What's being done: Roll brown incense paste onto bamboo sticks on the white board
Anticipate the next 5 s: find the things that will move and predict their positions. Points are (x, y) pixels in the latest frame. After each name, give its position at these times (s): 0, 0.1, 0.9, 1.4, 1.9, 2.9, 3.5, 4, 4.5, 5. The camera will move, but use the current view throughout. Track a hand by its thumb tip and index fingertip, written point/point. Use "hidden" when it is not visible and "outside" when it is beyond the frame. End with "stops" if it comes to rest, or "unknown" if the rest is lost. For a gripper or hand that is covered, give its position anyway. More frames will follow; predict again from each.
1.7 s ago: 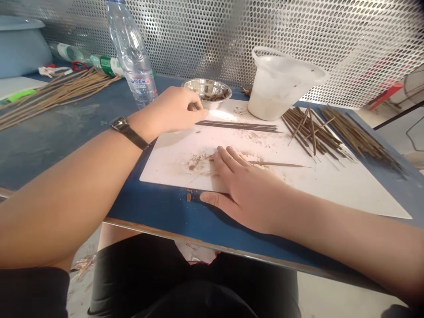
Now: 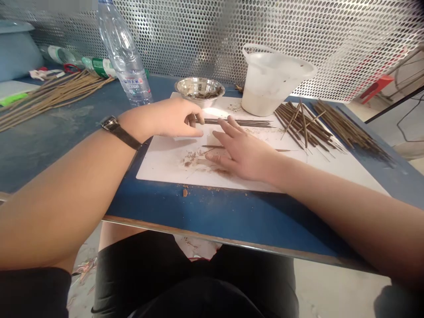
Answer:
bamboo stick coated in brown paste: (246, 148) (246, 148) (248, 147) (249, 148) (250, 148) (252, 155) (245, 152) (241, 149) (230, 149) (248, 150)
left hand: (202, 138)/(202, 131) (201, 143)/(203, 135) (202, 144)/(203, 146) (203, 147)/(203, 149) (204, 146)/(205, 147) (201, 137)/(199, 136) (191, 118)/(188, 119) (192, 114)/(187, 117) (195, 111)/(183, 121) (204, 152)/(203, 146)
right hand: (201, 160)/(209, 140) (207, 155)/(208, 145) (212, 143)/(209, 144) (206, 147)/(209, 149) (207, 147)/(209, 149) (185, 183)/(198, 147) (165, 132)/(183, 115) (162, 134)/(184, 114) (176, 94)/(197, 126) (291, 128)/(286, 134)

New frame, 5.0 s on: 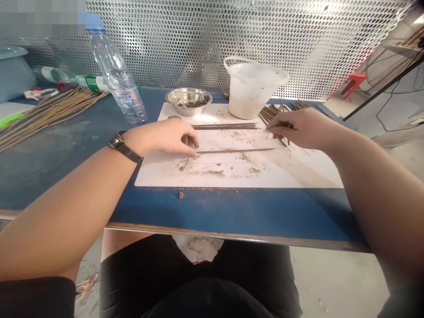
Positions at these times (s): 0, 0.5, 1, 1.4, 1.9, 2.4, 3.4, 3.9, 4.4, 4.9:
left hand: (197, 156)/(196, 151) (193, 153)/(191, 157) (188, 155)/(186, 157) (183, 140)/(179, 141) (187, 127)/(175, 134) (184, 126)/(170, 129) (179, 115)/(170, 121) (185, 99)/(185, 99) (210, 120)/(207, 124) (217, 143)/(213, 144)
right hand: (274, 128)/(270, 134) (277, 145)/(276, 147) (277, 144)/(277, 148) (278, 140)/(276, 143) (167, 154)/(181, 129) (164, 156)/(185, 131) (275, 142)/(273, 142) (274, 150)/(274, 152) (277, 145)/(272, 150) (273, 148)/(273, 153)

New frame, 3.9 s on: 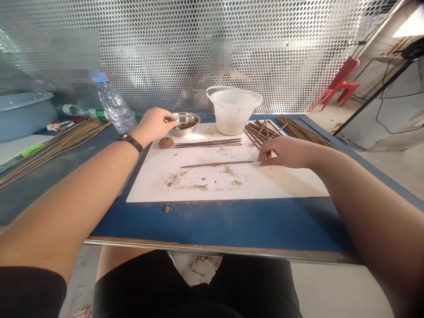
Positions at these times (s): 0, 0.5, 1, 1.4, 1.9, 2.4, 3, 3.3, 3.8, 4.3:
bamboo stick coated in brown paste: (221, 163) (219, 164) (225, 165) (227, 161) (229, 155) (229, 152) (230, 147) (230, 144) (305, 78) (306, 86)
left hand: (176, 124)/(178, 123) (195, 140)/(194, 144) (204, 160)/(202, 160) (211, 170)/(204, 167) (207, 168)/(208, 151) (204, 163)/(204, 162) (207, 160)/(206, 161) (207, 154)/(205, 157) (197, 137)/(198, 143) (201, 150)/(194, 154)
right hand: (258, 164)/(260, 165) (260, 159)/(257, 163) (258, 161)/(260, 166) (253, 159)/(253, 162) (251, 148)/(251, 152) unknown

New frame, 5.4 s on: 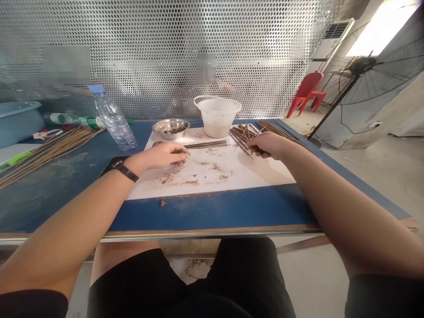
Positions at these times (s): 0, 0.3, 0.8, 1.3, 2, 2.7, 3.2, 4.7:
large lump of brown incense paste: (157, 144) (157, 144) (157, 144) (157, 144) (157, 144) (163, 133) (177, 148) (169, 153)
left hand: (190, 156)/(187, 159) (189, 157)/(187, 159) (191, 157)/(188, 159) (181, 153)/(177, 156) (162, 136)/(162, 136) (177, 135)/(172, 141) (180, 158)/(185, 156) (183, 145)/(166, 156)
right hand: (244, 151)/(253, 143) (242, 151)/(251, 147) (215, 130)/(209, 140) (192, 132)/(195, 126) (198, 143)/(201, 143) (177, 133)/(181, 133) (170, 165)/(183, 146) (178, 145)/(186, 149)

